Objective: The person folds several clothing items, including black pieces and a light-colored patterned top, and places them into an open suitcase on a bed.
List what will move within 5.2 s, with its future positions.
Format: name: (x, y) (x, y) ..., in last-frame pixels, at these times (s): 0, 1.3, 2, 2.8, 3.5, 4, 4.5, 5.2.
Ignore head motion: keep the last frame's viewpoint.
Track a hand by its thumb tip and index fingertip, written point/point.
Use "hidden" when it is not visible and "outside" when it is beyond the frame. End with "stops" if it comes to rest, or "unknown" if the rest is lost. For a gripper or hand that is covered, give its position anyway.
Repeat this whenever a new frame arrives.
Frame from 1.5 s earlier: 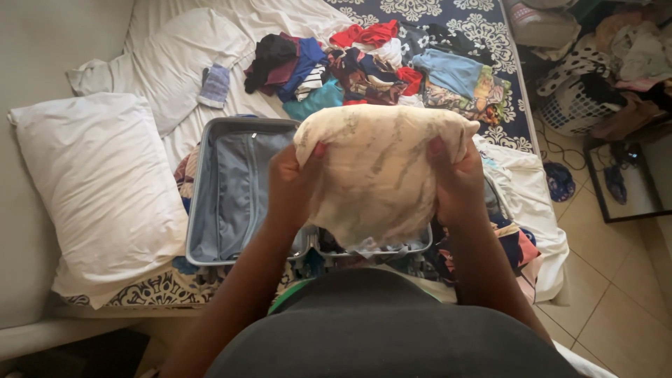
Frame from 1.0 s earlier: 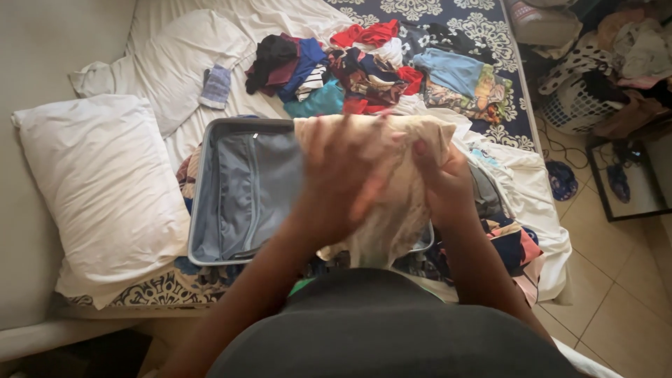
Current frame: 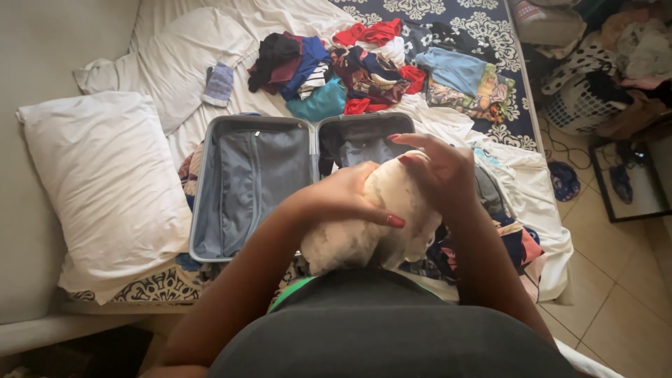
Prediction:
cream patterned top: (380, 210) (350, 210) (361, 198) (367, 189) (363, 175) (350, 160) (342, 154) (353, 170)
left hand: (396, 224)/(387, 181) (349, 150)/(385, 182) (325, 132)/(330, 137) (322, 125)/(326, 131) (329, 135)/(289, 109) (351, 145)/(352, 140) (347, 156)/(341, 138) (336, 140)/(348, 136)
right hand: (400, 155)/(400, 137) (376, 222)/(374, 169) (398, 198)/(394, 174) (391, 188)/(383, 166) (391, 172)/(382, 156) (356, 177)/(359, 158) (344, 185)/(364, 142) (356, 191)/(355, 151)

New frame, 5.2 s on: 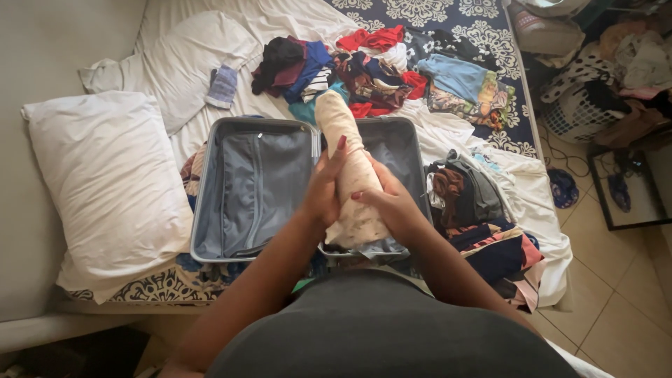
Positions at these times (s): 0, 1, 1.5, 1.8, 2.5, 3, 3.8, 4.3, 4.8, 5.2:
cream patterned top: (355, 173) (364, 168) (362, 177) (365, 189) (360, 197) (372, 168) (360, 180) (365, 178) (363, 189) (356, 190)
left hand: (339, 143)/(351, 140) (350, 156)/(353, 133) (365, 170)/(348, 132) (352, 160)/(339, 130) (325, 129)/(322, 118) (386, 169)/(352, 148) (355, 165)/(354, 148) (359, 171)/(352, 146) (351, 157)/(377, 159) (351, 162)/(352, 149)
right hand: (358, 194)/(357, 155) (372, 168)/(366, 153) (381, 163)/(380, 142) (363, 177)/(370, 154) (374, 179)/(360, 169) (382, 164)/(386, 145) (377, 162)/(386, 146) (361, 179)/(373, 158) (385, 167)/(375, 158) (372, 171)/(382, 153)

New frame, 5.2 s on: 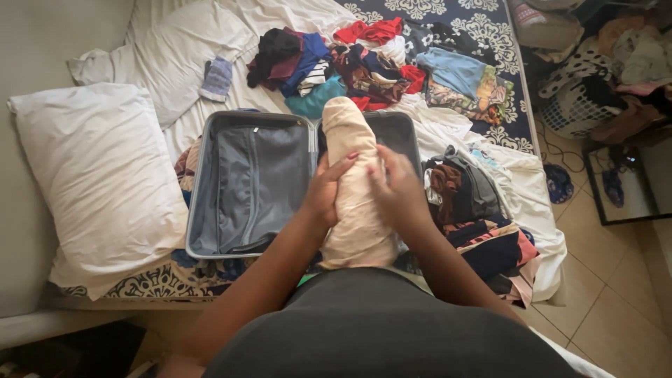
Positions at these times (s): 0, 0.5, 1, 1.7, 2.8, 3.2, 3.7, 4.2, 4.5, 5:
cream patterned top: (355, 187) (367, 180) (366, 183) (363, 183) (360, 188) (358, 189) (361, 189) (359, 198) (360, 195) (362, 201)
left hand: (350, 158)/(351, 145) (343, 148)/(363, 144) (353, 154)/(370, 152) (354, 161)/(358, 149) (327, 129)/(325, 130) (321, 124)/(321, 130) (330, 125)/(328, 142) (321, 139)/(323, 135) (324, 129)/(320, 129) (335, 136)/(328, 147)
right hand: (372, 168)/(382, 149) (355, 182)/(381, 146) (374, 165)/(366, 154) (389, 157)/(363, 164) (369, 190)/(357, 175) (370, 187)/(358, 175) (371, 191)/(361, 176) (374, 195)/(359, 184) (372, 190)/(357, 180) (371, 196)/(359, 185)

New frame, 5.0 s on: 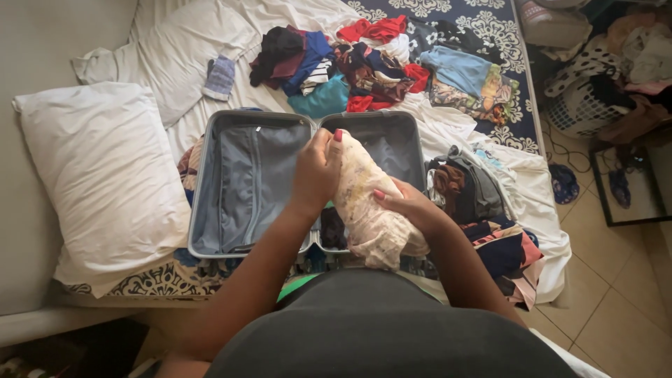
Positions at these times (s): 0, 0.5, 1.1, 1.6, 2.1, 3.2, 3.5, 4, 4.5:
cream patterned top: (368, 200) (373, 194) (368, 157) (391, 169) (397, 177) (394, 208) (391, 218) (371, 181) (387, 186)
left hand: (341, 134)/(333, 146) (335, 148)/(343, 144) (314, 146)/(313, 143) (335, 160)/(340, 156) (382, 186)/(347, 144) (396, 223)/(385, 173) (397, 227)/(382, 184) (385, 182)/(346, 157) (384, 174)/(372, 150)
right hand: (376, 195)/(364, 183) (394, 181)/(372, 172) (445, 161)/(407, 147) (454, 147)/(430, 134) (450, 158)/(433, 145) (396, 173)/(385, 171) (421, 168)/(385, 174) (402, 166)/(378, 157) (430, 163)/(413, 147)

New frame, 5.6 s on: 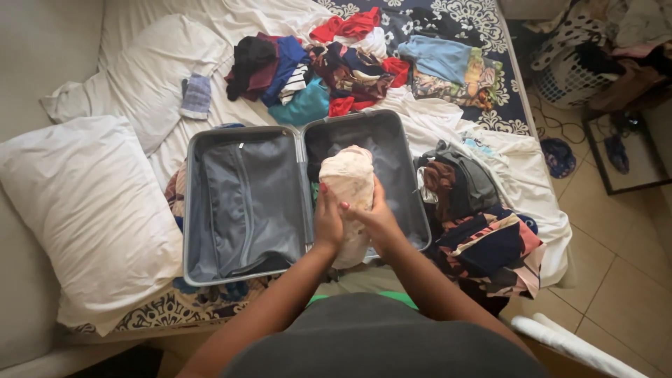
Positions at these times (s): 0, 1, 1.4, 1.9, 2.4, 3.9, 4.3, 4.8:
cream patterned top: (349, 194) (378, 196) (360, 205) (364, 199) (357, 201) stops
navy and coral patterned garment: (486, 245) (486, 245) (486, 245) (486, 245) (486, 245) (478, 227) (456, 214) (392, 183)
left hand: (324, 188)/(330, 180) (324, 200)/(326, 199) (334, 204)/(335, 205) (339, 201)/(339, 204) (364, 188)/(363, 187) (432, 228)/(433, 224) (412, 218)/(414, 200) (375, 162)/(401, 166)
right hand: (347, 203)/(368, 173) (368, 186)/(388, 169) (350, 193)/(370, 174) (353, 192)/(374, 177) (379, 188)/(395, 178) (481, 230)/(484, 238) (493, 205)/(491, 196) (432, 203)/(436, 192)

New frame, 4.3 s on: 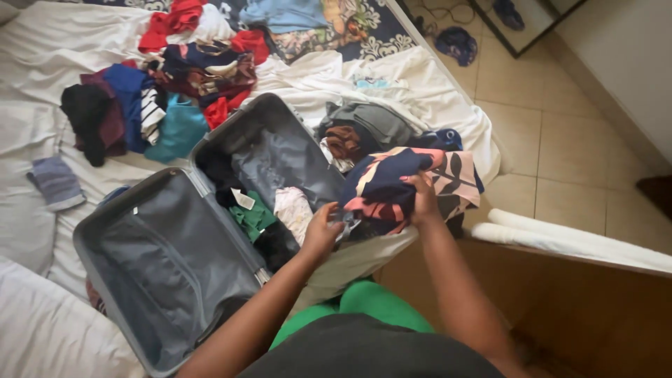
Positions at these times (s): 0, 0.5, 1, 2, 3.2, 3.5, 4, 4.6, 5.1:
navy and coral patterned garment: (386, 187) (298, 204) (291, 200) (178, 291) (259, 233) (224, 267) (213, 245) (219, 281) (220, 292)
left hand: (342, 224)/(336, 203) (259, 214)/(293, 198) (272, 251)/(268, 204) (106, 311)/(151, 320) (285, 304)/(226, 235) (202, 259)/(207, 238) (234, 318)/(220, 252) (76, 299)/(111, 283) outside
right hand: (408, 179)/(403, 168) (345, 216)/(346, 197) (302, 227)/(301, 199) (311, 195)/(308, 162) (289, 200)/(239, 195) (195, 320)/(177, 244) (286, 231)/(267, 220) (272, 233)/(250, 217) (352, 156)/(341, 148)

